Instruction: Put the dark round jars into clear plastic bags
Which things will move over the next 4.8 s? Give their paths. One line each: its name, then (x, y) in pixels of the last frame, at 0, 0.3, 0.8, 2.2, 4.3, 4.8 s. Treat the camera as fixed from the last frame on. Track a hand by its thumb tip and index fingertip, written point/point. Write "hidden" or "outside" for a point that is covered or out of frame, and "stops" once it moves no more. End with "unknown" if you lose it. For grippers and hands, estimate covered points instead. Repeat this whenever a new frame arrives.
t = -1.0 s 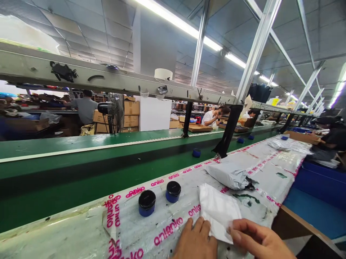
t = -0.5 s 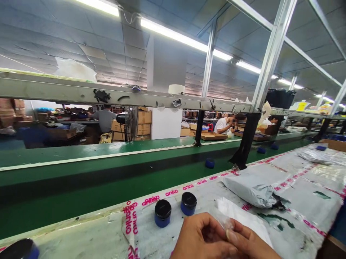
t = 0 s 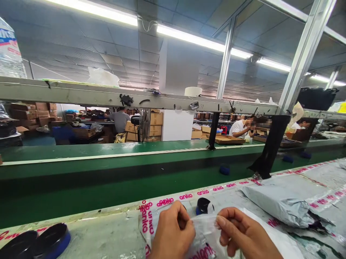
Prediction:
dark round jar with blue base: (178, 216) (178, 216) (178, 216) (175, 202) (175, 205) (175, 205)
clear plastic bag: (204, 234) (182, 194) (175, 192) (174, 195) (173, 201) (173, 201)
left hand: (191, 228)/(190, 226) (164, 194)/(172, 188) (162, 197)/(167, 198) (163, 212)/(167, 213) (229, 251)/(236, 250) outside
right hand: (217, 214)/(218, 224) (193, 192)/(191, 193) (191, 195)/(186, 202) (189, 206)/(184, 208) unknown

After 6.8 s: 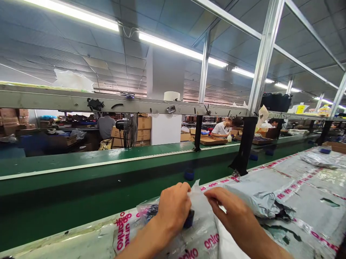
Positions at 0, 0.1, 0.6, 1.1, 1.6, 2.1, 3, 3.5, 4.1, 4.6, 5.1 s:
dark round jar with blue base: (153, 214) (153, 214) (153, 214) (153, 214) (153, 214) (153, 214) (153, 214) (153, 214) (153, 214) (153, 214) (150, 221)
dark round jar with blue base: (189, 218) (189, 218) (189, 218) (189, 218) (186, 213) (186, 212) (186, 203) (189, 209) (187, 207) (179, 212) (175, 219)
clear plastic bag: (149, 211) (149, 211) (149, 211) (149, 211) (149, 211) (149, 211) (149, 211) (149, 211) (149, 211) (149, 211) (154, 215)
clear plastic bag: (199, 204) (195, 196) (184, 191) (187, 198) (185, 203) (185, 207) (185, 198) (189, 204) (186, 204) (178, 209) (176, 216)
left hand: (183, 197)/(191, 196) (179, 189)/(186, 187) (172, 194)/(176, 191) (173, 207)/(179, 207) (181, 219)/(180, 222) (178, 216)/(180, 220) (179, 211)/(182, 212) (181, 203)/(184, 202) (175, 198)/(180, 199) (168, 191)/(172, 193) (152, 212)/(153, 206)
right hand: (210, 198)/(204, 198) (205, 192)/(198, 191) (194, 198)/(191, 200) (200, 212)/(195, 214) (200, 225)/(194, 230) (199, 223)/(193, 228) (195, 211)/(193, 215) (196, 197)/(195, 199) (198, 192)/(192, 192) (181, 212)/(179, 192) (173, 205)/(171, 210)

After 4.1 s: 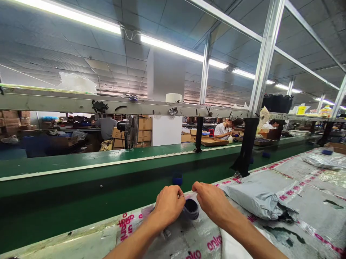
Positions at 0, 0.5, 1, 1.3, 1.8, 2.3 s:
dark round jar with blue base: (158, 217) (158, 217) (148, 226) (144, 227) (147, 231) (149, 227)
dark round jar with blue base: (190, 210) (182, 215) (178, 222) (177, 222) (174, 225) (168, 220)
clear plastic bag: (148, 213) (148, 213) (154, 219) (151, 219) (153, 225) (152, 225)
clear plastic bag: (189, 206) (181, 212) (179, 219) (178, 218) (173, 217) (168, 217)
left hand: (178, 201)/(183, 202) (171, 194)/(175, 196) (155, 215)/(156, 209) (156, 207)/(156, 204) (157, 214)/(162, 219) (157, 215)/(163, 217)
right hand: (201, 194)/(195, 194) (184, 215)/(182, 195) (176, 207)/(174, 213) (174, 199)/(174, 198) (173, 207)/(169, 206) (159, 230)/(161, 222)

